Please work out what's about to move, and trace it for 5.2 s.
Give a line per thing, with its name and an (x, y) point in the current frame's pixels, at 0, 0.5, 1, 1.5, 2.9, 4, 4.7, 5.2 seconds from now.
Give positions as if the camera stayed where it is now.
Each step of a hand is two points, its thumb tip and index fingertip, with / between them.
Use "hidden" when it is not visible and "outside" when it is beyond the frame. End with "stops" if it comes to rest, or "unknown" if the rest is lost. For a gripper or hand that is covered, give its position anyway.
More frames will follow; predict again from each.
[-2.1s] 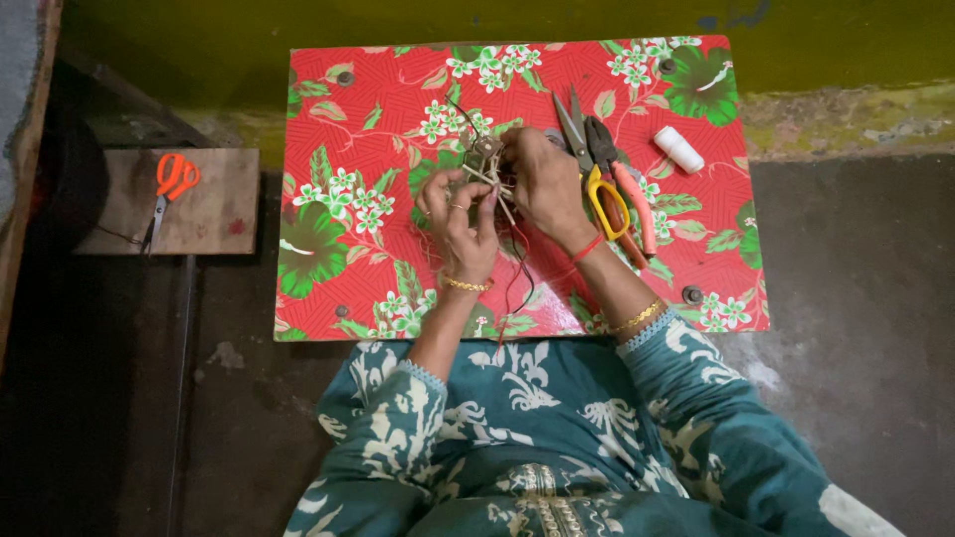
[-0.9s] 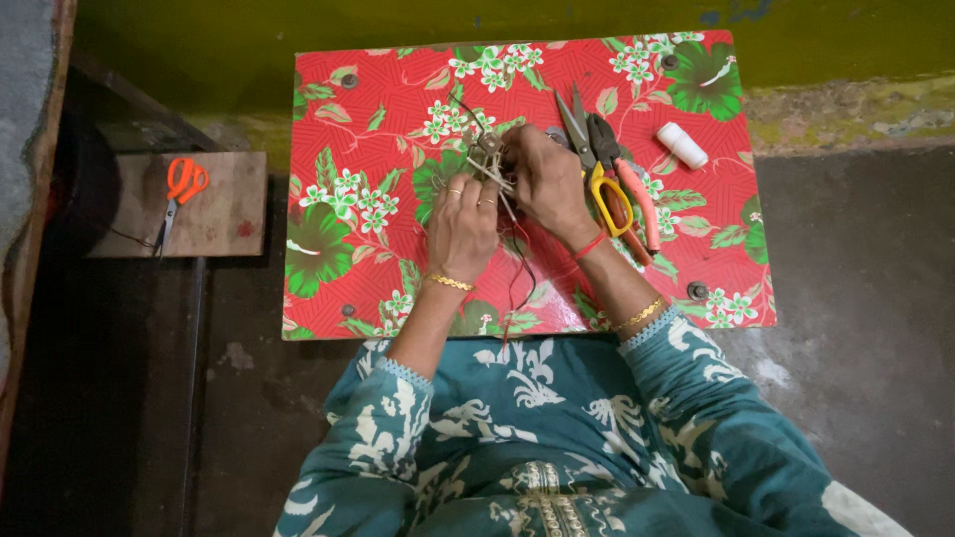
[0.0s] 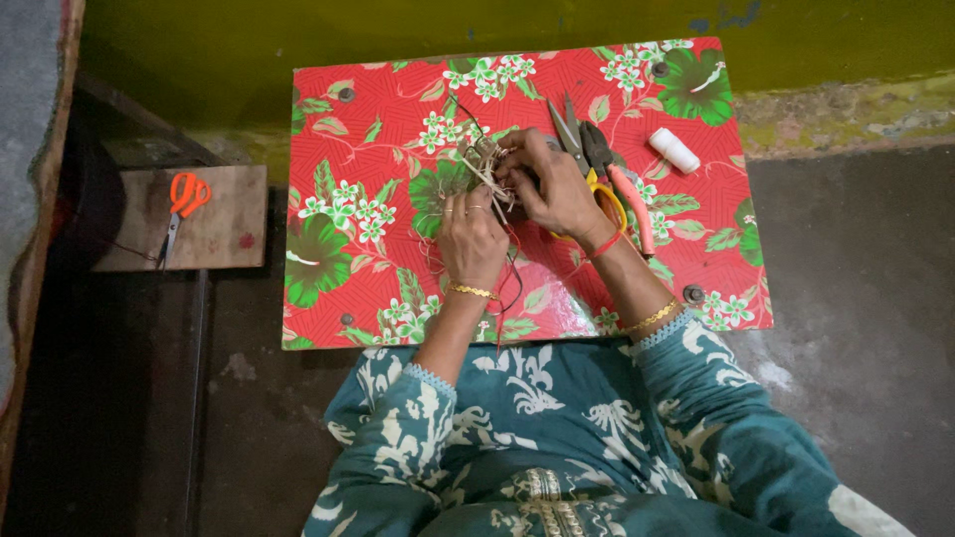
yellow-handled scissors: (582, 166) (582, 166) (582, 166) (582, 166) (582, 166) (572, 165) (584, 191) (574, 228)
right hand: (517, 174)/(508, 144) (503, 189)/(509, 151) (509, 196)/(514, 163) (513, 175)/(510, 148) (497, 187)/(495, 161) (565, 208)/(582, 183) (602, 260)/(631, 199) (613, 296)/(613, 230)

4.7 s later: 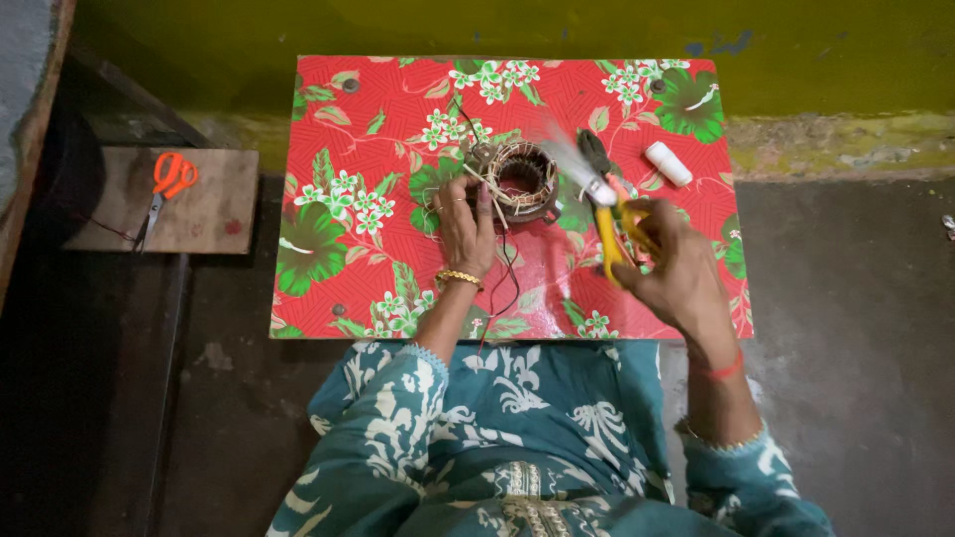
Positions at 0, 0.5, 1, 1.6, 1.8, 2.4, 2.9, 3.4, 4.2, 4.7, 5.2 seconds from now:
yellow-handled scissors: (603, 197) (596, 231) (595, 229) (594, 234) (592, 236) (596, 226) (588, 236) (573, 243) (592, 236) (590, 226) (576, 242)
right hand: (608, 267)/(638, 209) (619, 302)/(623, 237) (622, 299)/(624, 235) (618, 301)/(622, 241) (615, 300)/(618, 243) (618, 295)/(616, 242) (609, 306)/(607, 251) (588, 304)/(591, 248) (612, 302)/(613, 244) (612, 297)/(609, 232) (589, 305)/(599, 256)

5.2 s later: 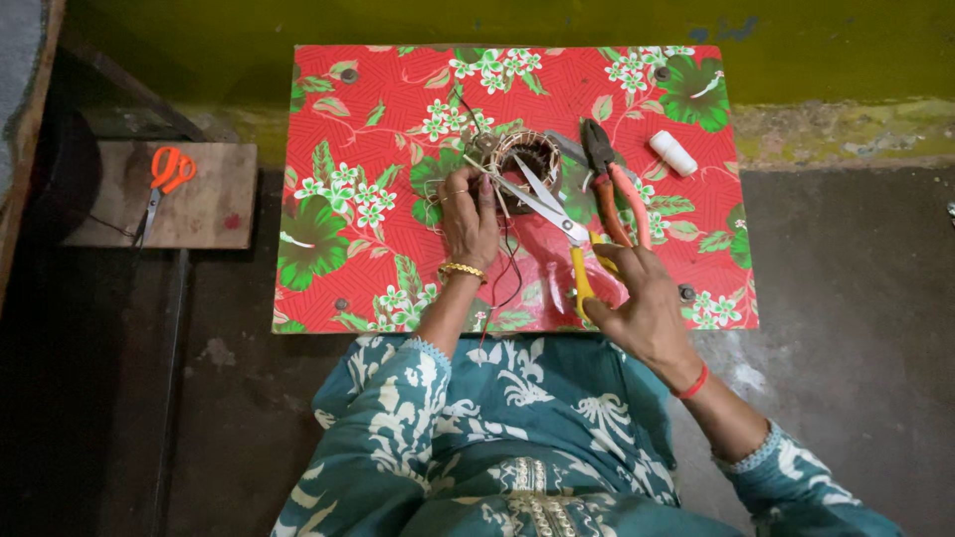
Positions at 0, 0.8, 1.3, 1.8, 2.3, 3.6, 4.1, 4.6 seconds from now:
yellow-handled scissors: (576, 234) (653, 213) (591, 157) (581, 151) stops
tangled beige binding string: hidden hidden (483, 195) (459, 202) (492, 209) (493, 215) (482, 213) (484, 215)
left hand: (487, 180)/(475, 171) (485, 181)/(475, 170) (465, 180)/(462, 171) (417, 177)/(404, 159) (480, 150)/(476, 143) (496, 174)/(486, 179) (469, 165)/(468, 169) (468, 180)/(456, 188)
right hand: (589, 298)/(600, 248) (684, 289)/(695, 221) (595, 211)/(613, 194) (564, 183)/(568, 165) stops

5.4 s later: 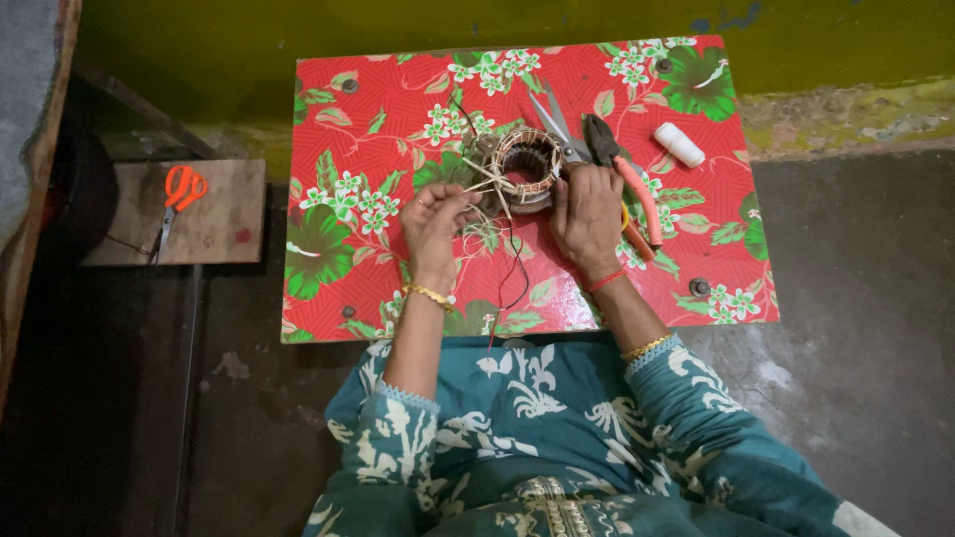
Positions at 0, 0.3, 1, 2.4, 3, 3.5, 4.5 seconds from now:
tangled beige binding string: (476, 225) (474, 227) (452, 211) (438, 204) (438, 208) (436, 205) (435, 199)
left hand: (459, 196)/(457, 191) (451, 201)/(452, 187) (409, 123)/(404, 113) (482, 197)/(474, 189) stops
right hand: (560, 182)/(566, 175) (559, 183)/(566, 175) (559, 181)/(566, 176) (490, 175)/(504, 176) (519, 143)/(523, 147) (606, 110)/(599, 108) (650, 143)/(673, 124)

